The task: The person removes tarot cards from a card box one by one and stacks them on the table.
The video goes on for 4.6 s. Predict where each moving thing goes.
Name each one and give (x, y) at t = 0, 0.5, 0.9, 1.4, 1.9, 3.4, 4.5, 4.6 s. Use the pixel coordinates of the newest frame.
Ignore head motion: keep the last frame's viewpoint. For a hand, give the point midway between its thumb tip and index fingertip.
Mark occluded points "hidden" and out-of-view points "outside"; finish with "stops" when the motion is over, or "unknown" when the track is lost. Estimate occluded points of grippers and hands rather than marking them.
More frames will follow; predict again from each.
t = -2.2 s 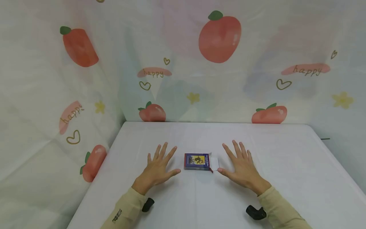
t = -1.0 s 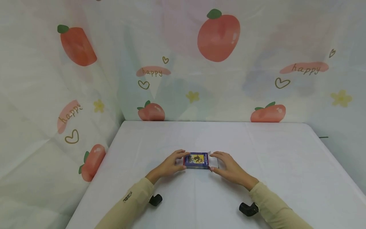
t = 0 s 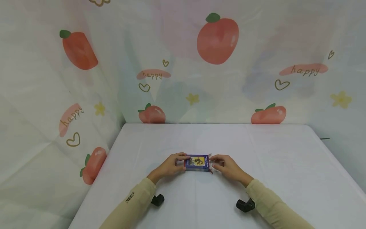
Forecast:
right hand: (217, 162) (217, 162) (216, 162) (214, 162) (215, 163) (221, 162) (227, 157) (229, 156)

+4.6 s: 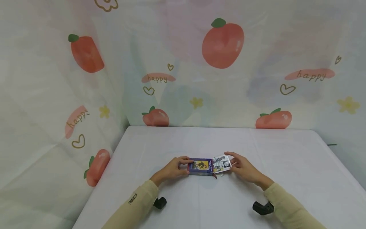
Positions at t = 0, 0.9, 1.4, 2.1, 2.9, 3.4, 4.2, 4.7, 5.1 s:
tarot card with colorful figures and a dark emblem: (221, 164) (244, 158) (252, 163) (253, 160) stops
right hand: (233, 160) (255, 149) (259, 153) (260, 156) (260, 156) (260, 157) (265, 146) (254, 149) (241, 154)

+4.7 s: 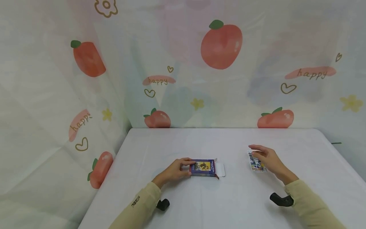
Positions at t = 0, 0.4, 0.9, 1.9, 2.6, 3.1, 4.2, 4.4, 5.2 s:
right hand: (256, 149) (243, 154) (230, 162) (222, 168) (221, 169) (222, 171) (226, 169) (228, 169) (234, 168)

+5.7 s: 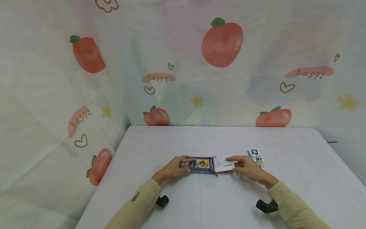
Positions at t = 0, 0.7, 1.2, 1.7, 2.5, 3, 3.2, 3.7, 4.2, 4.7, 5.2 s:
white tarot card with a pale drawing: (224, 164) (228, 160) (237, 163) (243, 161) (254, 160) (261, 158) (264, 158) (269, 158) stops
right hand: (235, 164) (239, 158) (244, 156) (249, 152) (259, 150) (267, 149) (270, 149) (277, 149) (281, 150) (278, 152) (276, 155)

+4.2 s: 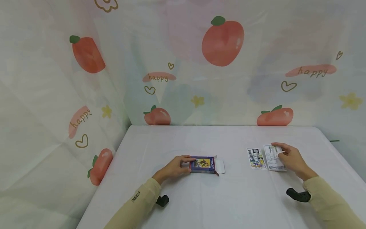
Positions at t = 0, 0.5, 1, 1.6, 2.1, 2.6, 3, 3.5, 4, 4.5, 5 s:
white tarot card with a pale drawing: (274, 158) (274, 159) (272, 159) (272, 159) (272, 159) (273, 157) (261, 156) (257, 157) stops
right hand: (282, 149) (280, 151) (278, 155) (278, 155) (278, 156) (279, 150) (268, 150) (265, 153) (263, 154) (264, 155) (264, 151)

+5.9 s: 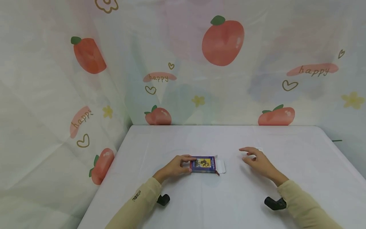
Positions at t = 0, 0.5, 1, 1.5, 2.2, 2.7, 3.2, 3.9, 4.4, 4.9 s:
right hand: (247, 154) (233, 160) (224, 163) (223, 164) (222, 165) (222, 165) (222, 165) (225, 167) (228, 164) (231, 162)

